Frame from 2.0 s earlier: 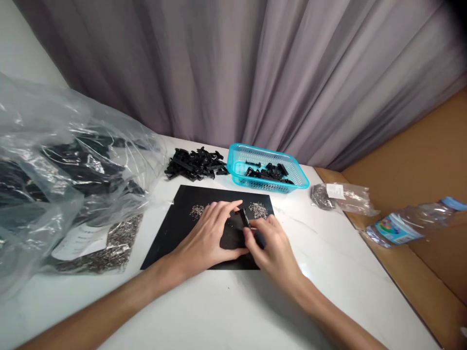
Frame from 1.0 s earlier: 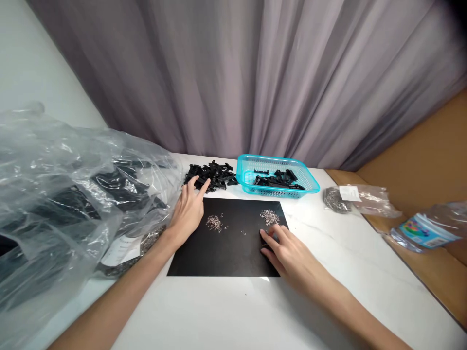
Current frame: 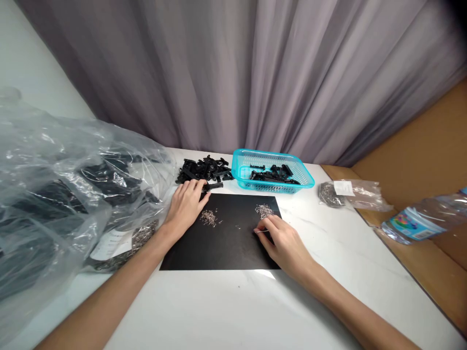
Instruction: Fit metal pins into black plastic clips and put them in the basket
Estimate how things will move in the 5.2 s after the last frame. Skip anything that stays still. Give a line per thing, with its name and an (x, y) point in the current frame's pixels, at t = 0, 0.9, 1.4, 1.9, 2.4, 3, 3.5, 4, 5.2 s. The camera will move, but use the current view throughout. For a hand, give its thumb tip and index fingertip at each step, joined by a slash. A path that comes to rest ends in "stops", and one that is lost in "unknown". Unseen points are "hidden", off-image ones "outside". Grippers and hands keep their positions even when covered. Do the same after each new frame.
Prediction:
black plastic clip: hidden (198, 185) (238, 208) (242, 219) (247, 221) (258, 235) stops
left hand: (207, 192)/(209, 185) (205, 187)/(204, 187) (235, 210)/(232, 194) (248, 223)/(246, 219) (256, 231)/(255, 211) (266, 258)/(260, 222) (266, 257)/(259, 224) (266, 255)/(260, 223) (261, 253)/(255, 225)
right hand: (260, 228)/(260, 234) (264, 228)/(261, 229) (267, 224)/(261, 225) (263, 224)/(256, 224) (266, 222)/(263, 214) (267, 220)/(264, 218) (264, 221)/(263, 225) (263, 222)/(261, 224) (262, 228)/(252, 221)

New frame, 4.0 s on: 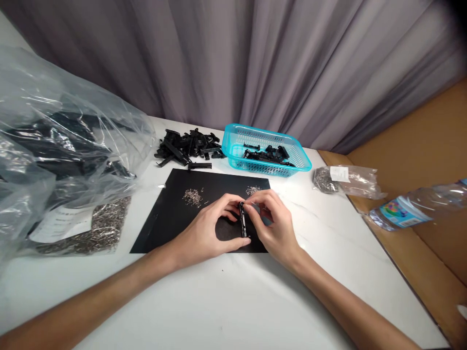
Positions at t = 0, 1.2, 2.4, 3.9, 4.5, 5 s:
thin metal tool with flat head: hidden (253, 228) (269, 202) (268, 202) (252, 208) (247, 213)
left hand: (251, 241)/(247, 207) (245, 239)/(241, 209) (243, 243)/(244, 210) (240, 241)/(246, 212) (239, 237)/(241, 206) (239, 234)/(242, 205)
right hand: (250, 206)/(248, 208) (248, 212)/(238, 205) (257, 200)/(246, 206) (259, 201)/(253, 213) (252, 213)/(243, 201) (251, 217)/(238, 204)

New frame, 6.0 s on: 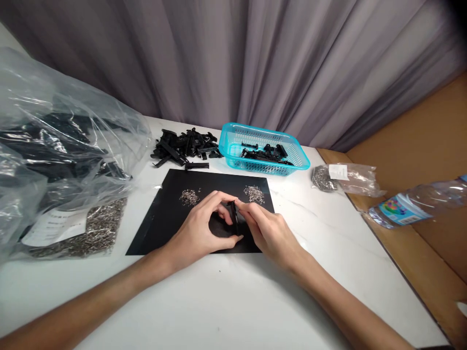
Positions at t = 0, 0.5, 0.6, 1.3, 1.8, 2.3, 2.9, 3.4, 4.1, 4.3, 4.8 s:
black plastic clip: (234, 218) (236, 215) (236, 215) (234, 216) (223, 194) (222, 194) (237, 211) (241, 218) stops
left hand: (237, 235)/(237, 206) (243, 232)/(235, 206) (243, 232)/(234, 207) (241, 236)/(232, 203) (233, 211)/(220, 176) (235, 212)/(220, 178) (242, 231)/(240, 193) (243, 239)/(246, 199) (244, 239)/(247, 200) (244, 239)/(248, 200) (242, 236)/(247, 201)
right hand: (249, 216)/(237, 207) (251, 217)/(234, 200) (250, 217)/(234, 200) (261, 201)/(254, 193) (245, 216)/(237, 209) (248, 207)/(244, 206) (259, 201)/(254, 202) (253, 210)/(245, 206) (251, 208)/(246, 207) stops

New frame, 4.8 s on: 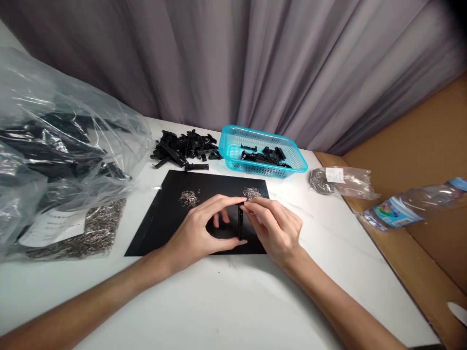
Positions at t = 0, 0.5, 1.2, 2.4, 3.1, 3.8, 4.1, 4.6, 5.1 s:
black plastic clip: (241, 222) (239, 221) (238, 222) (240, 222) (238, 226) (238, 226) (231, 206) (216, 188) (225, 200)
thin metal tool with flat head: hidden hidden hidden (269, 206) (267, 210) (266, 211) (278, 200) hidden hidden
left hand: (242, 237)/(247, 203) (240, 237)/(246, 203) (238, 236)/(244, 203) (240, 238)/(245, 204) (239, 247)/(248, 208) (240, 246)/(247, 209) (240, 224)/(234, 190) (227, 201)/(214, 173) (227, 214)/(231, 184)
right hand: (248, 210)/(245, 206) (250, 216)/(242, 207) (268, 206)/(252, 197) (255, 206)/(252, 211) (252, 210)/(246, 216) (249, 210)/(243, 218) (276, 192)/(254, 210) (227, 223)/(222, 213) (244, 213)/(236, 213)

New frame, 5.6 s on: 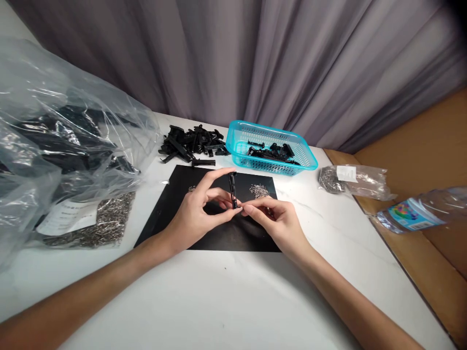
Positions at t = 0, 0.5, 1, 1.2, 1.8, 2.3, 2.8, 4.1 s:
black plastic clip: (233, 191) (230, 191) (232, 190) (232, 193) (237, 193) (239, 203) (239, 204) (235, 206)
left hand: (242, 210)/(235, 171) (246, 205)/(232, 178) (245, 210)/(234, 177) (245, 213)/(236, 179) (246, 215)/(241, 177) (238, 216)/(247, 184) (236, 215)/(245, 187) (237, 219)/(241, 190)
right hand: (246, 207)/(240, 211) (247, 208)/(239, 206) (251, 209)/(241, 202) (254, 212)/(243, 209) (254, 213)/(249, 211) (250, 219)/(245, 219) (251, 224)/(243, 223) (266, 201)/(250, 209)

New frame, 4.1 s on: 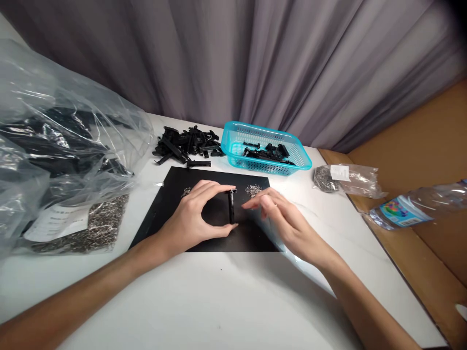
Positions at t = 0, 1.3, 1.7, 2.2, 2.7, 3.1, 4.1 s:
thin metal tool with flat head: hidden (252, 219) (262, 209) (254, 216) (251, 222) (252, 219) (247, 229)
left hand: (233, 221)/(237, 192) (227, 220)/(227, 195) (232, 220)/(226, 194) (230, 221)/(227, 196) (227, 220)/(222, 198) (227, 219)/(225, 193) (231, 223)/(228, 195)
right hand: (261, 202)/(246, 210) (250, 215)/(238, 225) (264, 196)/(251, 215) (254, 206)/(243, 221) (251, 214)/(238, 226) (254, 206)/(241, 224) (251, 221)/(232, 231)

